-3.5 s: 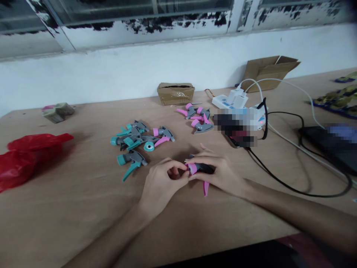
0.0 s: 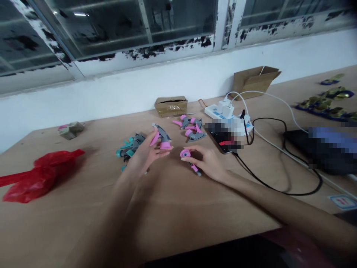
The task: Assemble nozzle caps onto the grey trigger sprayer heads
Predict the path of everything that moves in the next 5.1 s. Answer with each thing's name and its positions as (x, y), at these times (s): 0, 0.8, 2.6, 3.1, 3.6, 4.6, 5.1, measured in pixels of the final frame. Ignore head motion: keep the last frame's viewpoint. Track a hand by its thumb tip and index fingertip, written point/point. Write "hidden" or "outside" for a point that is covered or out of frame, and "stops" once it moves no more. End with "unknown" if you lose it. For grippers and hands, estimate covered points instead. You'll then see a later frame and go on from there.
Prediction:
grey sprayer head with pink trigger and collar: (190, 159) hidden hidden hidden (166, 122) (162, 125) (181, 124)
grey sprayer head with pink trigger and collar: (162, 138) (164, 140) hidden hidden (171, 131) (170, 131) (185, 134)
grey sprayer head with pink trigger and collar: (183, 121) (183, 121) (184, 111) (207, 152) (233, 176) (191, 167) (191, 167)
grey sprayer head with pink trigger and collar: (195, 125) (195, 125) (195, 125) (195, 125) (195, 128) (162, 169) (163, 168)
grey sprayer head with pink trigger and collar: (194, 136) (194, 136) (194, 136) (194, 136) (199, 139) (168, 188) (170, 188)
left hand: (156, 128)/(167, 138) (161, 128)/(159, 127) unknown

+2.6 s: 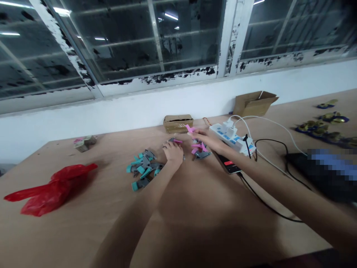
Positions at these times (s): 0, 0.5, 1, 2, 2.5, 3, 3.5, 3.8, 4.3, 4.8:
grey sprayer head with pink trigger and collar: hidden hidden (175, 140) (172, 143) (189, 141) (193, 141) stops
grey sprayer head with pink trigger and collar: hidden hidden (180, 148) (179, 148) (192, 151) (200, 149) stops
grey sprayer head with pink trigger and collar: (194, 132) (216, 173) (242, 200) (200, 187) (200, 187) (198, 183) (210, 191) (215, 179) (207, 195) (208, 207)
grey sprayer head with pink trigger and collar: (199, 145) (199, 145) (202, 146) (173, 187) (173, 186) (177, 185) (184, 164) stops
grey sprayer head with pink trigger and collar: (201, 154) (201, 154) (206, 158) (178, 207) (179, 207) (183, 208) (190, 180) (192, 179) (184, 181) (184, 181)
right hand: (192, 133)/(189, 138) (218, 162)/(212, 171) (241, 191)/(228, 190) (173, 156)/(174, 146) (185, 148)/(185, 142) (194, 196)/(191, 173) (209, 206)/(205, 180) (210, 187)/(207, 175) (205, 197)/(196, 188) (209, 207)/(196, 197)

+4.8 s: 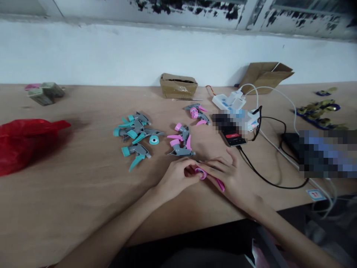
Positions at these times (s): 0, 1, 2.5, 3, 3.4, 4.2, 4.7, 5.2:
left hand: (204, 175)/(204, 172) (200, 179)/(202, 171) (201, 168)/(202, 173) (200, 171)/(198, 172) (200, 173)/(202, 169) stops
right hand: (208, 174)/(196, 165) (208, 178)/(195, 169) (207, 182)/(205, 167) (201, 182)/(200, 166) stops

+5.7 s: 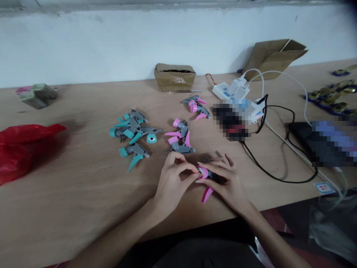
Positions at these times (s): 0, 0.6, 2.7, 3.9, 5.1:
grey sprayer head with pink trigger and collar: (207, 176) (207, 175) hidden (198, 116) (198, 116)
grey sprayer head with pink trigger and collar: (181, 129) (181, 129) (181, 129) (207, 172) (198, 169)
left hand: (197, 172)/(198, 173) (199, 173)/(200, 173) (172, 148)/(174, 148) (203, 175)/(203, 174) (190, 171)/(192, 169)

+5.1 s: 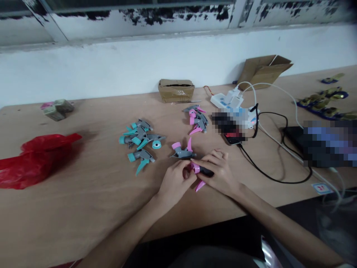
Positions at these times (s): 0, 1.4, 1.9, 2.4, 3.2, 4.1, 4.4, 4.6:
grey sprayer head with pink trigger and collar: (201, 172) (203, 171) (204, 171) (204, 171) (203, 175) (204, 176) (200, 147) (197, 117)
left hand: (193, 173)/(195, 171) (195, 168)/(193, 169) (195, 172)/(195, 170) (196, 172)/(194, 170) (192, 175)/(193, 174) (193, 175)/(195, 173) (179, 158)/(178, 150) (183, 158)/(177, 142)
right hand: (199, 171)/(192, 162) (197, 175)/(193, 162) (197, 174)/(194, 162) (199, 173)/(195, 162) (197, 177)/(195, 166) (195, 182)/(193, 169) (194, 152)/(193, 141) (190, 122)/(192, 117)

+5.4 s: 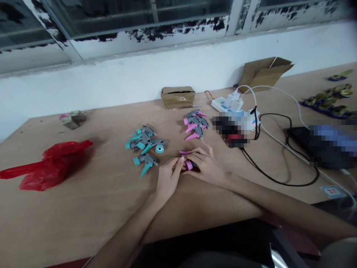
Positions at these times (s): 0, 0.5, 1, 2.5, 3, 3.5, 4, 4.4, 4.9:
left hand: (184, 160)/(187, 163) (188, 162)/(188, 161) (189, 167)/(189, 163) (189, 165)/(189, 163) (188, 165)/(188, 160) (185, 169)/(190, 166) (185, 169)/(187, 164) (188, 168)/(184, 167) (186, 165)/(188, 165)
right hand: (185, 173)/(183, 159) (187, 169)/(184, 158) (184, 177)/(180, 154) (188, 172)/(181, 159) (188, 171)/(182, 162) (188, 172)/(183, 168) (189, 171)/(184, 168) (191, 168)/(183, 160) (191, 168)/(186, 162)

